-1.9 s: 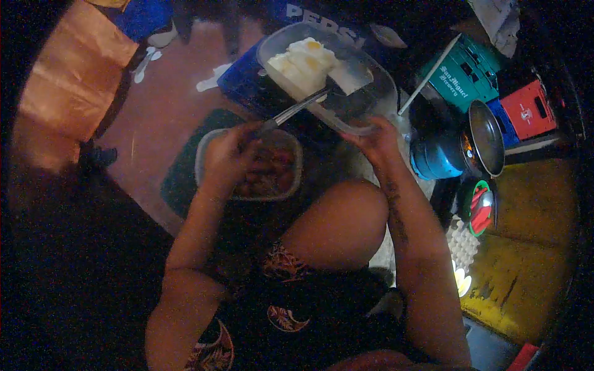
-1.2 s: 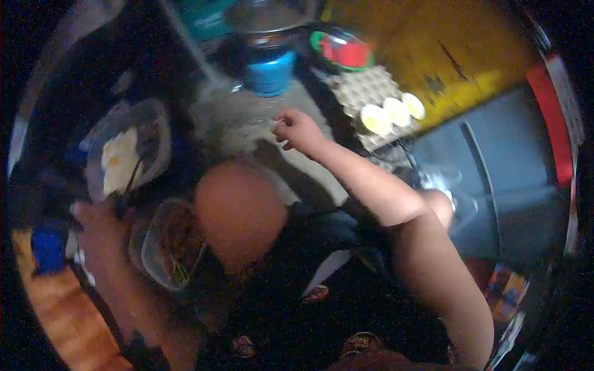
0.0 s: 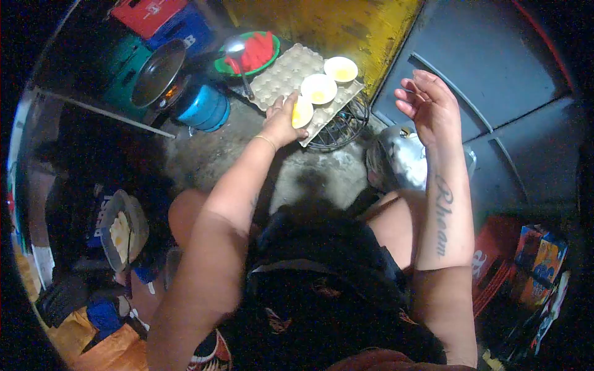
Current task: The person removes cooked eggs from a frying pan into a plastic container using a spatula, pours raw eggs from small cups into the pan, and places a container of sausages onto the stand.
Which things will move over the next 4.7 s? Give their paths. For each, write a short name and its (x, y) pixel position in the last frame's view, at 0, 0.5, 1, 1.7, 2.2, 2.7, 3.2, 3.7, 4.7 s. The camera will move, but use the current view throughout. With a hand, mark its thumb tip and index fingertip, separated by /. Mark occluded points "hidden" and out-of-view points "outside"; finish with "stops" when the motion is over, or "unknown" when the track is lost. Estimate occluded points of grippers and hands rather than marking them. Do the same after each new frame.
small white cup: (302, 112) (298, 111) (295, 111) (302, 124) (263, 120) (145, 87) (143, 88) (168, 84) (247, 82)
left hand: (304, 134)/(295, 92) (303, 131)/(289, 92) (299, 131)/(282, 90) (306, 150)/(294, 92) (271, 148)/(251, 91) (154, 95)/(140, 81) (146, 96)/(133, 86) (139, 89)/(132, 80) (253, 100)/(236, 68)
right hand: (420, 78)/(416, 73) (415, 76)/(413, 71) (401, 73)/(399, 68) (315, 94)/(297, 99) (287, 92)/(277, 100) (289, 106)/(298, 97) (290, 108)/(299, 97) (290, 109)/(298, 95) (340, 70)/(347, 62)

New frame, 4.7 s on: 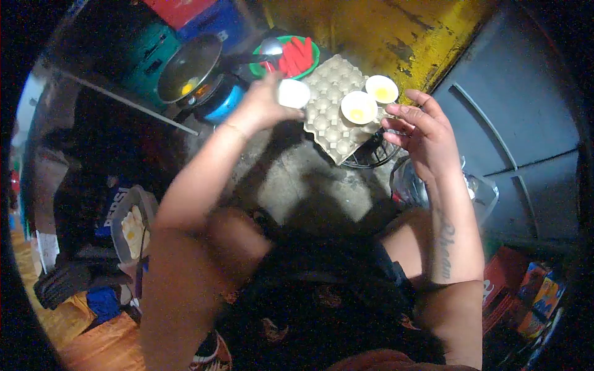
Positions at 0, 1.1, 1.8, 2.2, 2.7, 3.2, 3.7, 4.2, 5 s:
small white cup: (293, 94) (321, 96) stops
small white cup: (359, 108) (362, 109) (365, 109) (326, 93) (190, 51) (230, 55) (274, 63) (319, 76) (323, 93)
left hand: (300, 115)/(282, 76) (358, 128)/(363, 84) (363, 127)/(364, 90) (330, 119)/(316, 68) (193, 62)/(174, 43) (189, 47)/(187, 43) (174, 32)/(173, 28) (326, 91)/(306, 62) (389, 103)/(384, 73)
right hand: (405, 105)/(405, 94) (440, 117)/(437, 104) (438, 114)/(438, 100) (411, 108)/(413, 97) (379, 111)/(386, 100) (364, 109)/(368, 98) (370, 109)/(373, 97) (399, 100)/(401, 86) (461, 109)/(456, 99)

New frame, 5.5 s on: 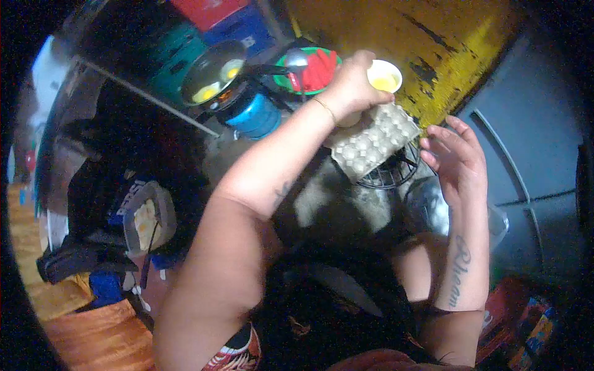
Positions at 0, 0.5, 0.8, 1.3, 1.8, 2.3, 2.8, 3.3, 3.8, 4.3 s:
small white cup: (343, 114) (343, 114) (343, 114) (343, 114) (343, 114) (343, 114) (351, 109) (386, 110) (379, 108) (379, 108)
small white cup: (345, 111) (345, 111) (345, 111) (345, 111) (345, 111) (345, 111) (352, 107) (388, 106) (381, 105) (381, 105)
small white cup: (383, 77) (198, 55) (193, 67) (228, 66) (277, 69) (342, 81) (353, 105) (390, 103) (382, 102) (382, 102)
left hand: (390, 98)/(370, 58) (205, 63)/(184, 51) (197, 72)/(179, 62) (199, 63)/(190, 56) (178, 45)/(164, 38) (347, 98)/(329, 60) (362, 125)/(346, 91) (394, 130)/(381, 84) (350, 176)/(346, 152) (278, 221)/(281, 192)
right hand: (446, 129)/(446, 119) (407, 134)/(411, 123) (401, 135)/(409, 127) (380, 128)/(387, 119) (391, 136)/(397, 125) (425, 144)/(426, 128) (462, 156)/(462, 137) (465, 158)/(465, 138) (440, 145)/(446, 131) (387, 130)/(386, 126)

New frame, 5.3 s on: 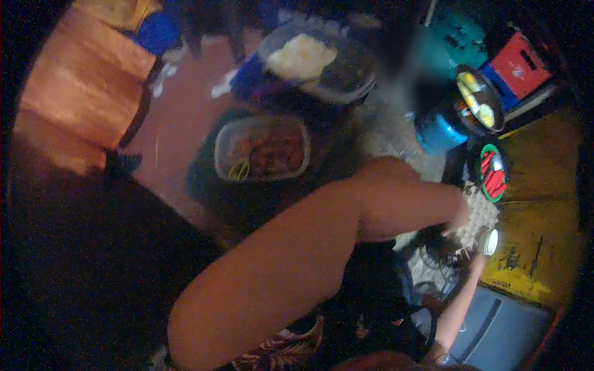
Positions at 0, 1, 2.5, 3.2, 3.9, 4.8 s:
clear plastic container of sausages: (263, 148) (263, 148) (262, 154) (262, 158) (262, 155) (273, 165)
left hand: (438, 236)/(449, 226) (397, 116)/(387, 97) (225, 176)/(219, 176) (223, 182)/(217, 178) (232, 183)/(229, 175) (238, 200)/(243, 190)
right hand: (478, 243)/(473, 244) (491, 247)/(489, 243) (476, 253)/(474, 251) (469, 241)/(468, 239) (464, 234)/(464, 235) (446, 224)/(445, 222)

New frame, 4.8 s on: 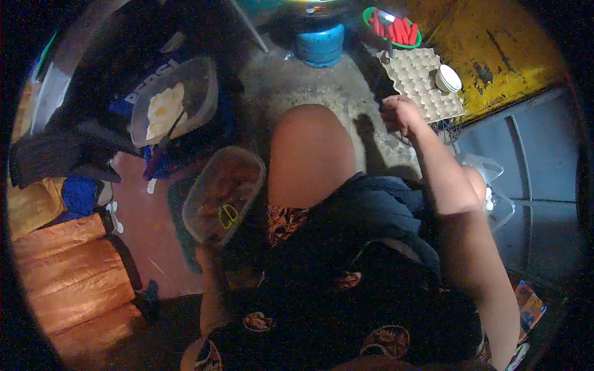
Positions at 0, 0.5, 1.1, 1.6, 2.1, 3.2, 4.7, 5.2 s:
clear plastic container of sausages: (225, 197) (272, 158) (350, 80) (419, 86) (425, 98) (414, 101) stops
left hand: (219, 246)/(215, 236) (252, 209)/(247, 197) (274, 118)/(276, 114) (362, 70)/(359, 67) (373, 87)/(366, 82) (368, 95)/(362, 90) (362, 93)/(359, 84) (364, 93)/(362, 84)
right hand: (386, 102)/(385, 101) (380, 118)/(380, 115) (404, 81)/(398, 80) (457, 117)/(454, 112) (461, 130)/(459, 126) (452, 134)/(455, 138) (457, 134)/(459, 136) (455, 138)/(457, 138)

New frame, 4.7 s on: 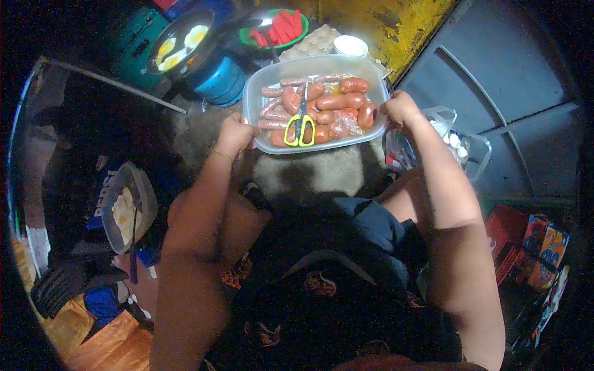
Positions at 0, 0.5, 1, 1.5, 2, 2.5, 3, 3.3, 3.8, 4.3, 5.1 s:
small white cup: (350, 50) (350, 50) (350, 50) (350, 50) (353, 48) (372, 79) (369, 46) (354, 28) (352, 41) (380, 85) (405, 101)
small white cup: (351, 47) (351, 47) (351, 47) (351, 47) (356, 44) (378, 75) (376, 44) (359, 27) (357, 39) (391, 90) (417, 109)
small white cup: (351, 45) (351, 45) (351, 45) (351, 45) (358, 41) (386, 73) (383, 42) (365, 24) (362, 36) (402, 93) (429, 115)
clear plastic container of sausages: (316, 104) (316, 103) (315, 104) (316, 105) (313, 104) (316, 104) (325, 94) (328, 78) stops
yellow-green handled scissors: (301, 121) (301, 121) (301, 121) (301, 121) (301, 121) (301, 121) (301, 121) (301, 121) (301, 121) (318, 95) (281, 154)
left hand: (258, 131)/(253, 122) (258, 132)/(254, 122) (261, 130)/(257, 119) (261, 126)/(256, 121) (263, 121)/(257, 120) (263, 123)/(263, 122) (277, 129)/(273, 126) (294, 127)/(290, 128) (300, 118)/(290, 105) (350, 111)/(350, 85) (268, 130)/(266, 119)
right hand: (378, 111)/(385, 108) (382, 112)/(386, 109) (376, 112)/(382, 110) (370, 51)/(379, 65) (365, 50)/(365, 52) (380, 80)/(374, 86) (378, 48)/(370, 52) (366, 30)/(366, 36) (366, 40)/(364, 41) (401, 95)/(394, 94) (424, 119)/(415, 115)

